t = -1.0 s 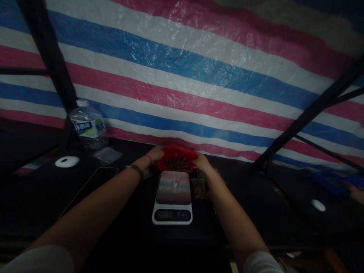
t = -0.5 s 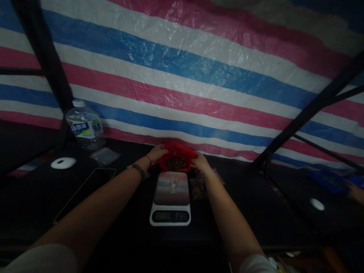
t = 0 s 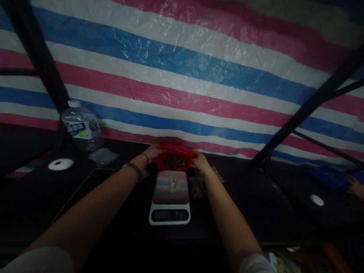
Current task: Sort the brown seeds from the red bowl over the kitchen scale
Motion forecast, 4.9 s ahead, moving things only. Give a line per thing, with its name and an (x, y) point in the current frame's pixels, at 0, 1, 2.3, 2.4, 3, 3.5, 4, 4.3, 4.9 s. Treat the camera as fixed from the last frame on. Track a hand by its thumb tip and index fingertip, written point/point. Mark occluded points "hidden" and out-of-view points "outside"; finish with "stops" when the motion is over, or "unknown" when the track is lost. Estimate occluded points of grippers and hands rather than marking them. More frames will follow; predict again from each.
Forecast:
left hand: (171, 150)/(171, 149) (169, 156)/(173, 148) (167, 151)/(167, 152) (167, 152)/(167, 152) (160, 151)/(158, 151) (156, 148)/(160, 145) (163, 165)/(163, 163) (167, 181)/(172, 166) (171, 182)/(173, 176)
right hand: (190, 161)/(187, 155) (167, 156)/(167, 155) (166, 156)/(165, 157) (167, 157)/(166, 157) (183, 159)/(181, 156) (184, 162)/(182, 161) (183, 161)/(175, 160) (169, 167)/(167, 160) (172, 165)/(168, 163)

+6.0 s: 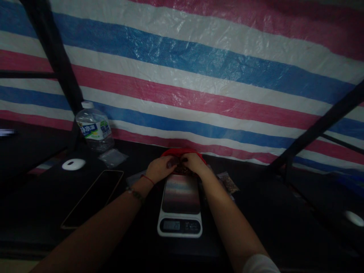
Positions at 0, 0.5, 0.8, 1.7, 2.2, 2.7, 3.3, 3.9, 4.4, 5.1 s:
left hand: (176, 165)/(175, 161) (177, 166)/(173, 163) (177, 167)/(174, 163) (176, 165)/(173, 156) (175, 164)/(174, 156) (177, 166)/(177, 158) (173, 160)/(171, 153) (174, 162)/(173, 156) (176, 166)/(176, 160) (172, 160)/(170, 151)
right hand: (185, 163)/(180, 160) (180, 162)/(173, 160) (179, 163)/(174, 159) (181, 155)/(174, 152) (180, 154)/(174, 152) (176, 159)/(172, 158) (177, 169)/(174, 165) (180, 166)/(176, 167) (178, 158)/(173, 156) (185, 164)/(182, 163)

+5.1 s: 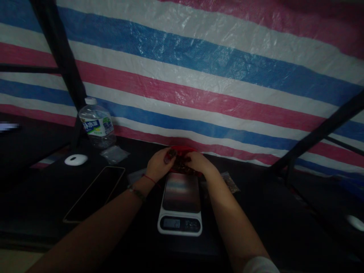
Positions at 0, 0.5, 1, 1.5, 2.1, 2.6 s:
left hand: (174, 159)/(172, 149) (175, 161)/(173, 153) (175, 161)/(174, 156) (176, 162)/(175, 156) (178, 165)/(177, 160) (177, 164)/(176, 154)
right hand: (187, 163)/(183, 162) (189, 164)/(186, 162) (184, 167)/(180, 166) (186, 166)/(182, 166) (179, 160)/(173, 158) (181, 158)/(178, 155)

